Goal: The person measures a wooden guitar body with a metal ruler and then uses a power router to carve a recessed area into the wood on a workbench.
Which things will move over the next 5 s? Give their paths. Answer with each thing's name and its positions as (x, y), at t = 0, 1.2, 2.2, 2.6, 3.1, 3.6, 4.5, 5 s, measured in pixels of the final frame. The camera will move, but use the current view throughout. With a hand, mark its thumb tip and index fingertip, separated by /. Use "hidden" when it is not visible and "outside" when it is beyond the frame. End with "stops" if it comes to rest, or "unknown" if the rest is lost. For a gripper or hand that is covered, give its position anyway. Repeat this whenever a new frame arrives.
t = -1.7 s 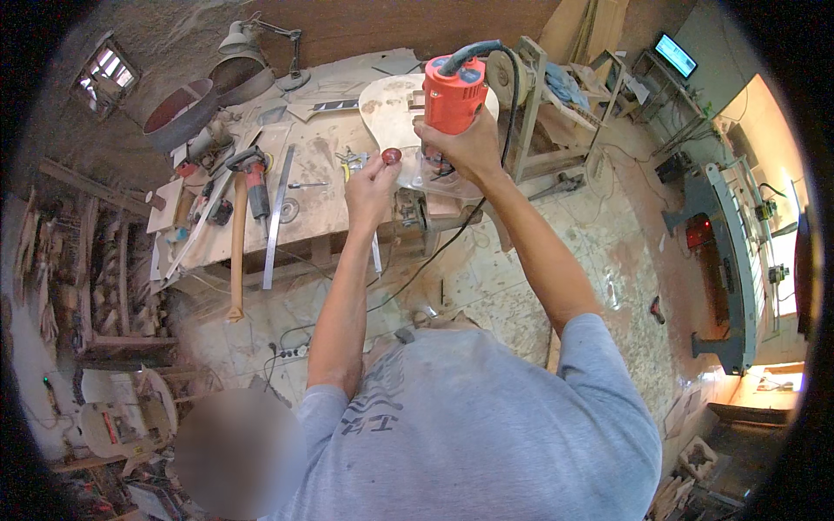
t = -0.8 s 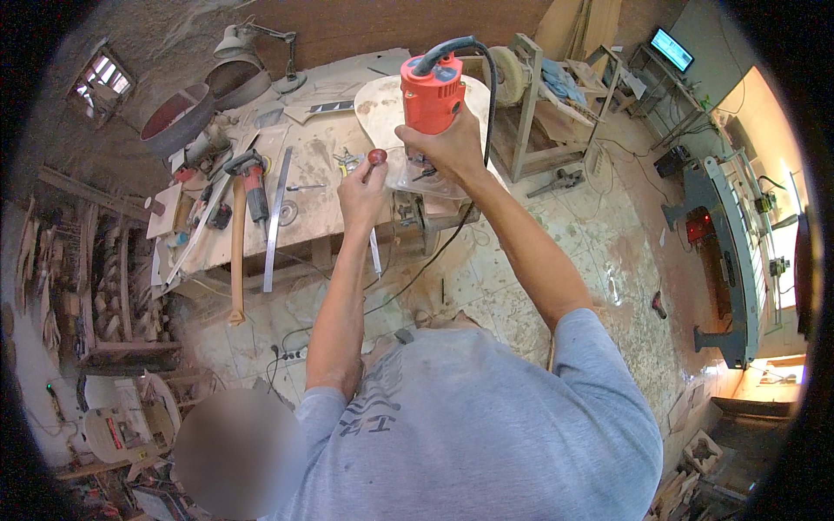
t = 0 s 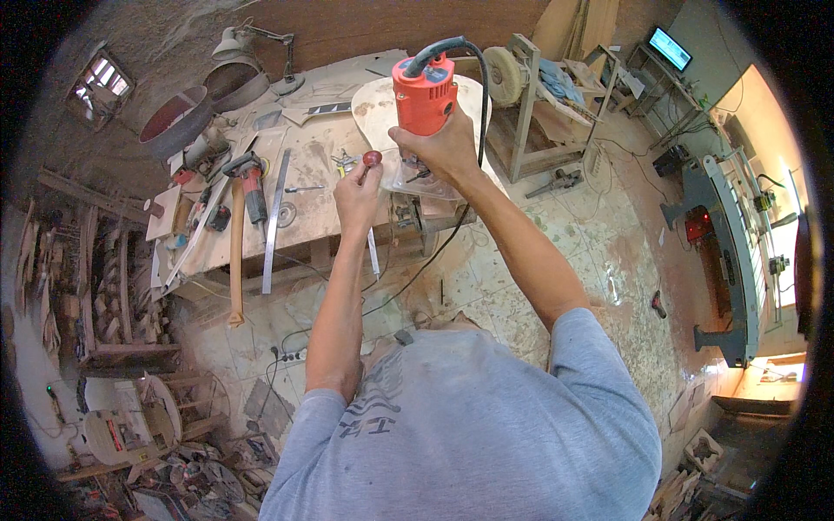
right hand: (394, 131)/(418, 106) (393, 134)/(422, 104) (398, 142)/(423, 115) (397, 145)/(425, 114) (395, 148)/(427, 112) (399, 142)/(423, 115) stops

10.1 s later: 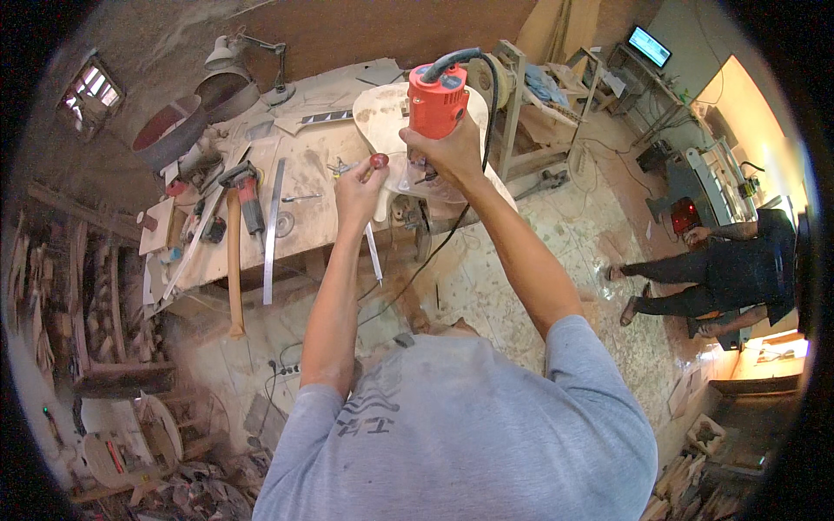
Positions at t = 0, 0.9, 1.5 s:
orange power router with clear base: (434, 121) (451, 122) (437, 123)
right hand: (404, 132)/(430, 107) (416, 131)/(447, 105) (407, 136)/(437, 107)

